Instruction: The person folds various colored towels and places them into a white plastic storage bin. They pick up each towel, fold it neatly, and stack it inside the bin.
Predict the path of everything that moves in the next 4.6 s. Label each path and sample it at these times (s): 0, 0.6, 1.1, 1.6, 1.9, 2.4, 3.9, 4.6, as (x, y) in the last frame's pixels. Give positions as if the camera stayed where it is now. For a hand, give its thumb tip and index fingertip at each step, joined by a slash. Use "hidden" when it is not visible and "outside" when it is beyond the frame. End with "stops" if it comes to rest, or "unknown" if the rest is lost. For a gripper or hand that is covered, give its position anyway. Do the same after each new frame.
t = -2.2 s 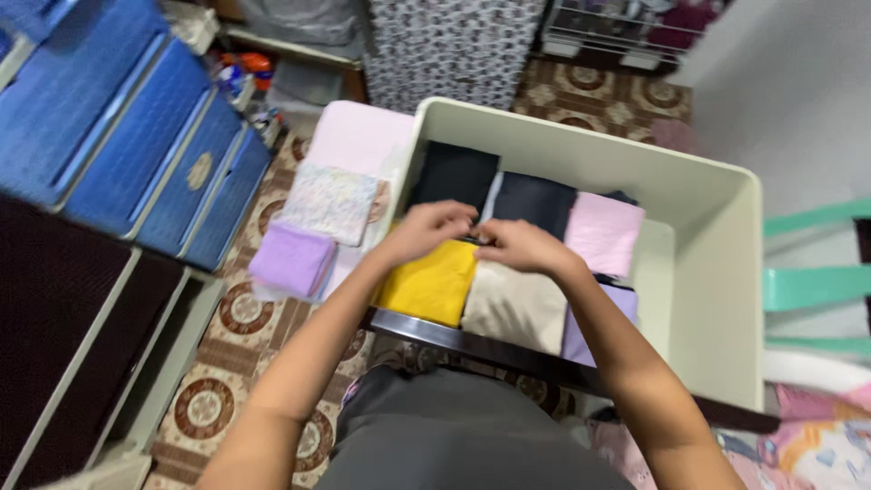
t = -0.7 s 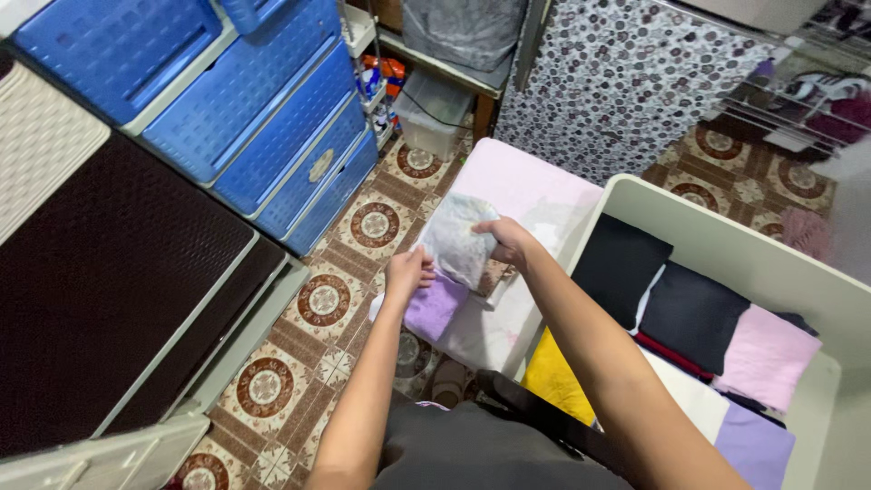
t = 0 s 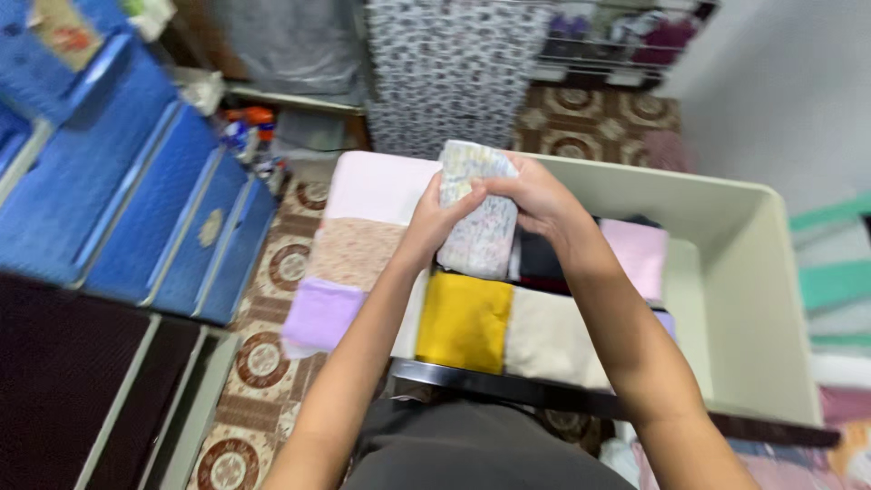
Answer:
white pastel-print folded cloth: (476, 211) (679, 253) (701, 274) (688, 262) stops
peach floral folded cloth: (357, 252) (357, 252) (357, 252) (357, 252) (357, 252) (357, 252) (354, 241) (417, 223)
left hand: (480, 194)/(471, 173) (682, 246)/(681, 235) (624, 273)/(646, 252) (625, 294)/(643, 256) (625, 297)/(641, 262) (628, 254)/(630, 235) (317, 277)/(327, 274) (408, 198)/(419, 189)
right hand: (478, 184)/(470, 170) (694, 251)/(706, 226) (711, 277)/(734, 256) (664, 275)/(674, 253) (661, 279)/(673, 256) (638, 203)/(631, 198) (363, 232)/(360, 219) (432, 218)/(439, 217)

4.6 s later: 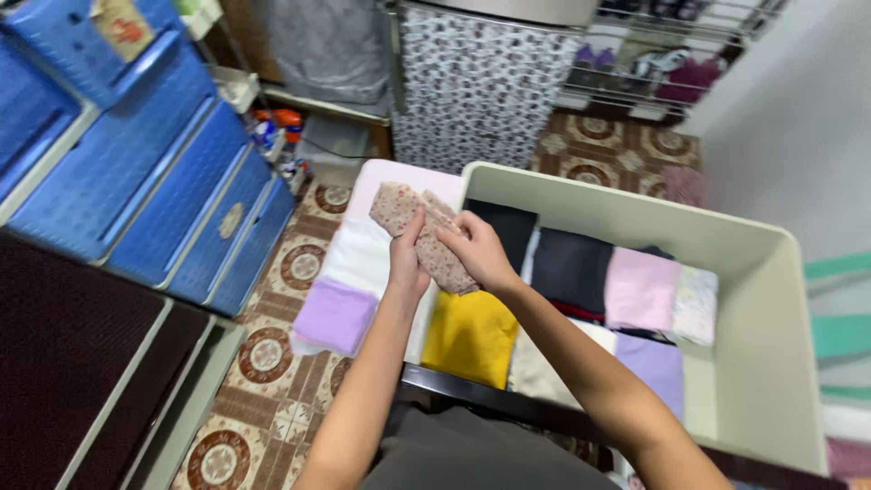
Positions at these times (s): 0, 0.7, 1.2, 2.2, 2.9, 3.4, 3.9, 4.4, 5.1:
peach floral folded cloth: (425, 237) (686, 335) (677, 387) (670, 397) (693, 379) stops
white folded cloth: (359, 256) (359, 256) (359, 256) (359, 256) (359, 256) (359, 256) (373, 257) (365, 235) (518, 245)
left hand: (418, 212)/(429, 204) (696, 295)/(710, 314) (694, 357)/(697, 363) (652, 371)/(689, 368) (530, 268)/(536, 256) (308, 282)/(311, 275) (297, 284)/(301, 276) (311, 253)/(324, 254) (494, 238)/(498, 217)
right hand: (439, 233)/(447, 233) (702, 348)/(721, 347) (711, 396)/(709, 394) (654, 449)/(658, 456) (567, 283)/(565, 282) (382, 229)/(389, 228) (399, 268)/(412, 272) (376, 225)/(376, 220) (583, 234)/(546, 229)

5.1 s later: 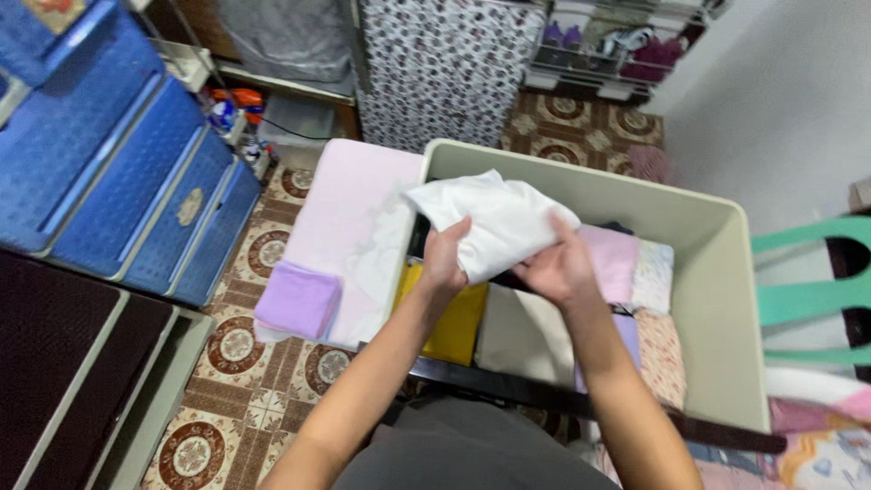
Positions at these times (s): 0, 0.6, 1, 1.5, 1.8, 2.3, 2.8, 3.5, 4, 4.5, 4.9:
white folded cloth: (493, 225) (559, 316) (531, 342) (536, 339) (537, 329) stops
light purple towel: (297, 301) (297, 301) (297, 301) (297, 301) (297, 301) (297, 301) (306, 299) (317, 287) (317, 272) (316, 264) (389, 213)
left hand: (469, 219)/(473, 199) (538, 314)/(546, 295) (494, 370)/(480, 339) (535, 358)/(523, 335) (502, 317)/(486, 294) (281, 270)/(283, 265) (294, 313)/(286, 319) (302, 286)/(298, 289) (300, 271)/(286, 274) (304, 256)/(304, 254) (361, 205)/(382, 189)
right hand: (555, 214)/(520, 209) (587, 327)/(587, 294) (556, 373)/(575, 338) (566, 375)/(591, 312) (546, 313)/(566, 277) (365, 262)/(367, 256) (307, 287)/(318, 260) (315, 286)/(339, 290) (331, 283)/(352, 287) (332, 254)/(366, 233) (420, 207)/(405, 209)

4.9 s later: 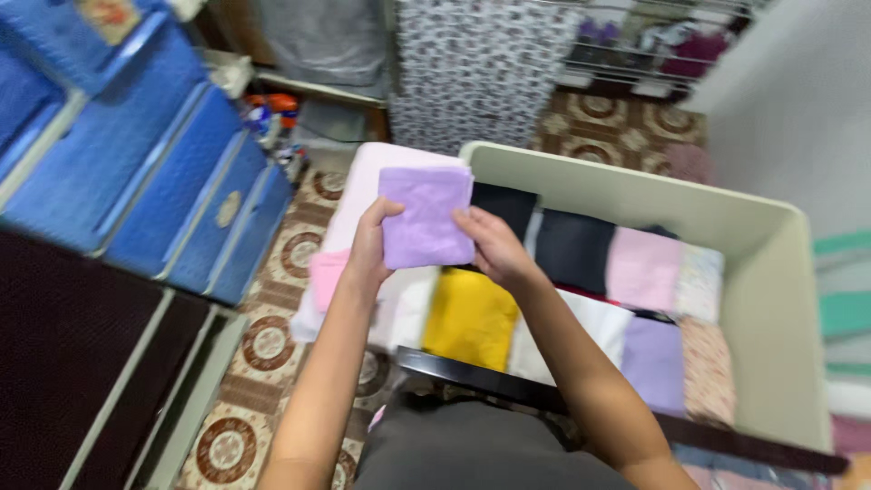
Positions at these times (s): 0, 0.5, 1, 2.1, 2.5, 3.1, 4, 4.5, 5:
light purple towel: (426, 216) (714, 264) (708, 268) (710, 282) (710, 274) (674, 247) (593, 246) (547, 263) (588, 262)
left hand: (397, 209)/(418, 192) (642, 266)/(649, 260) (646, 300)/(657, 262) (643, 304)/(648, 265) (648, 295)/(647, 263) (605, 219)/(645, 224) (542, 220)/(578, 218) (511, 267)/(534, 253) (507, 236)/(569, 231)
right hand: (457, 210)/(440, 212) (745, 263)/(751, 249) (729, 266)/(741, 258) (664, 278)/(697, 252) (670, 302)/(694, 257) (650, 293)/(653, 246) (608, 252)/(601, 234) (504, 316)/(502, 269) (559, 275)/(605, 234)

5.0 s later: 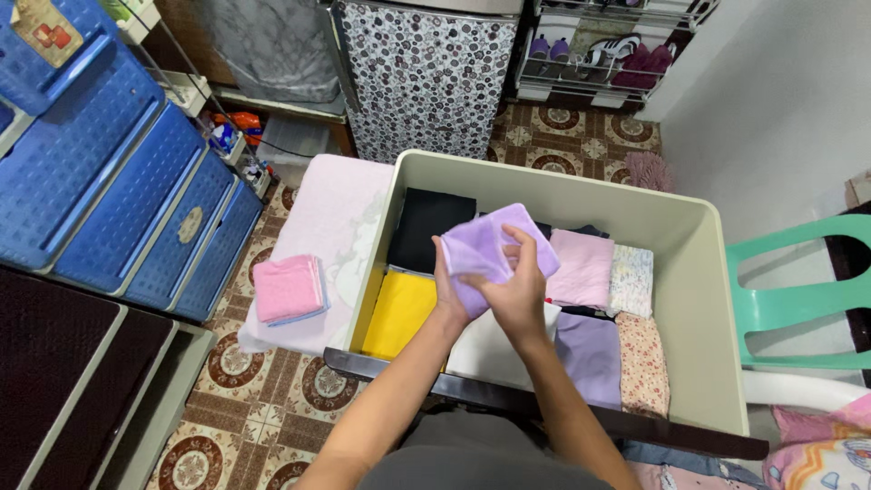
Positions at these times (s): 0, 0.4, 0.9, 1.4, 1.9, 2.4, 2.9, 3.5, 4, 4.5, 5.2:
light purple towel: (495, 256) (498, 253) (492, 250) (493, 243) (509, 266) (593, 263) (633, 253) (627, 255) (631, 256) (654, 246) (639, 261)
left hand: (432, 235)/(491, 228) (434, 235)/(487, 225) (458, 243)/(484, 231) (453, 238)/(480, 227) (507, 250)/(525, 245) (595, 248)/(606, 248) (623, 247)/(616, 253) (607, 252)/(594, 249) (605, 251)/(598, 234) (639, 229)/(663, 219) (622, 258)/(629, 250)
right hand: (467, 269)/(508, 228) (494, 233)/(503, 233) (472, 242)/(484, 231) (477, 282)/(485, 237) (539, 257)/(526, 257) (616, 278)/(625, 258) (672, 248)/(669, 234) (641, 259)/(648, 245) (638, 271)/(646, 244) (654, 272)/(682, 239) (631, 284)/(630, 255)

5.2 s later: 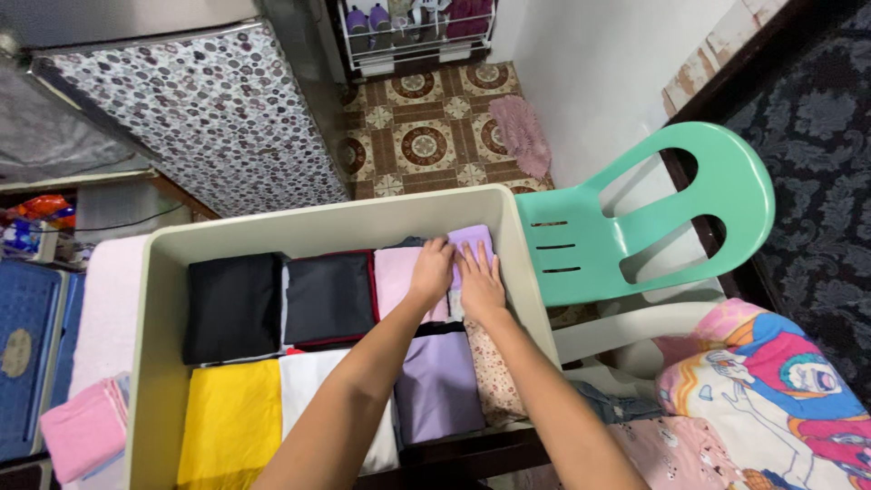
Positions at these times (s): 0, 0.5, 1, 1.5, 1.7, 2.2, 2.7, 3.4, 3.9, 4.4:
bright pink towel: (84, 429) (84, 429) (84, 429) (94, 424) (117, 406) (91, 414) (39, 378) (129, 379) (124, 377) (115, 387)
left hand: (450, 260)/(454, 249) (427, 284)/(431, 268) (144, 333)/(158, 319) (84, 435)/(68, 435) (109, 428)/(103, 430) (88, 422)/(101, 401) (36, 404)/(57, 357) (113, 375)/(158, 340) (78, 390)/(119, 348) (108, 387)/(147, 353)
right hand: (468, 281)/(460, 252) (446, 288)/(442, 259) (171, 353)/(165, 336) (108, 423)/(105, 406) (146, 420)/(146, 408) (100, 412)/(135, 376) (85, 386)/(113, 370) (61, 444)/(70, 398) (51, 423)/(58, 396) (87, 417)/(88, 413)

